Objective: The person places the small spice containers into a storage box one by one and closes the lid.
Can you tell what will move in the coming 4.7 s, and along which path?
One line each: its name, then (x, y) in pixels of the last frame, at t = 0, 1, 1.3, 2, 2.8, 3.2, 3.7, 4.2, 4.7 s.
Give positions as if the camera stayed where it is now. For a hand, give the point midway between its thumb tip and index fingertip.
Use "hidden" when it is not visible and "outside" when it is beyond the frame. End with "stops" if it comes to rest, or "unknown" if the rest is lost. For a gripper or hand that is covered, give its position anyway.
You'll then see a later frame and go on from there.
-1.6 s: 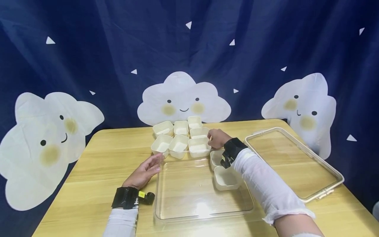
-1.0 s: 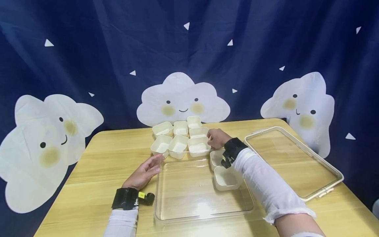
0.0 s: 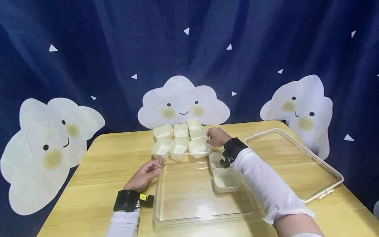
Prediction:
small cream plastic container: (200, 147) (202, 148) (201, 148) (199, 146) (202, 142) (201, 142) (202, 139) (203, 141) (207, 147)
right hand: (207, 140) (210, 140) (210, 141) (208, 140) (212, 137) (211, 136) (213, 135) (215, 137) (218, 143)

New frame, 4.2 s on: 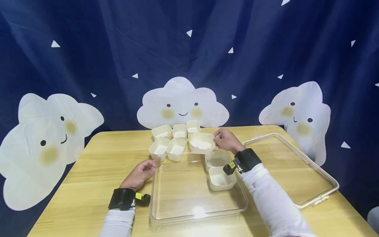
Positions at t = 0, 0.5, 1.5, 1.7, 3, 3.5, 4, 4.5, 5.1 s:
small cream plastic container: (202, 143) (205, 149) (214, 158) (215, 160) (220, 170) (221, 184) (224, 188) (226, 191) (226, 194)
right hand: (214, 139) (217, 145) (225, 153) (225, 154) (228, 162) (228, 171) (229, 175) (231, 177) (234, 180)

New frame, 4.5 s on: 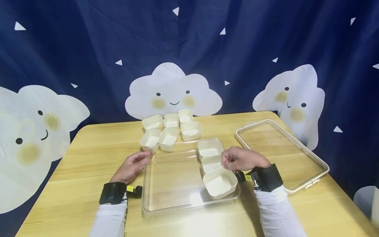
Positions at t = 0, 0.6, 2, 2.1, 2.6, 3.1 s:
right hand: (226, 169) (229, 171) (228, 142) (232, 138) (234, 141) (220, 145)

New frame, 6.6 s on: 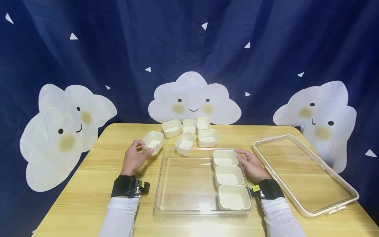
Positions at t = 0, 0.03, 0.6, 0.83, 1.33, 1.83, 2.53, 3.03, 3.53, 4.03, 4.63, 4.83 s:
small cream plastic container: (153, 143) (153, 143) (153, 140) (154, 140) (157, 139) (162, 141) (176, 145) (187, 152) (197, 165) (200, 177) (203, 190) (203, 193)
left hand: (146, 148) (146, 148) (146, 145) (146, 144) (148, 145) (153, 146) (165, 151) (177, 157) (186, 171) (188, 185) (190, 195) (191, 197)

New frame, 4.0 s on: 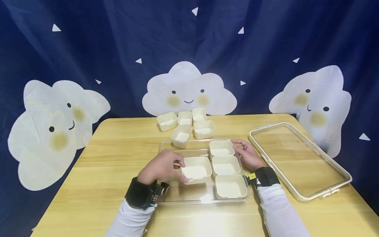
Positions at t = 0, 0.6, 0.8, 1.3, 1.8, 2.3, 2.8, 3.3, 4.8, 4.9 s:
small cream plastic container: (196, 170) (199, 183) (200, 185) (201, 187) stops
left hand: (184, 178) (187, 188) (187, 190) (187, 194) (189, 195) (194, 192) (185, 166) (164, 145) (156, 125) (156, 124)

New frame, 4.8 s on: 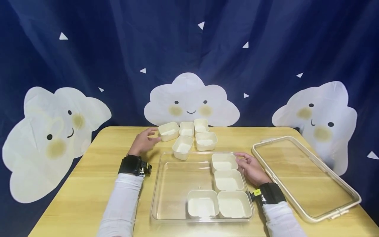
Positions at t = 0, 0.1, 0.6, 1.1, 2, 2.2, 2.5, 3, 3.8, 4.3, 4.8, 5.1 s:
left hand: (158, 134) (158, 133) (160, 136) (162, 139) (155, 141) (155, 139) (155, 138) (156, 136) (157, 134) (158, 134) (160, 135) (161, 135)

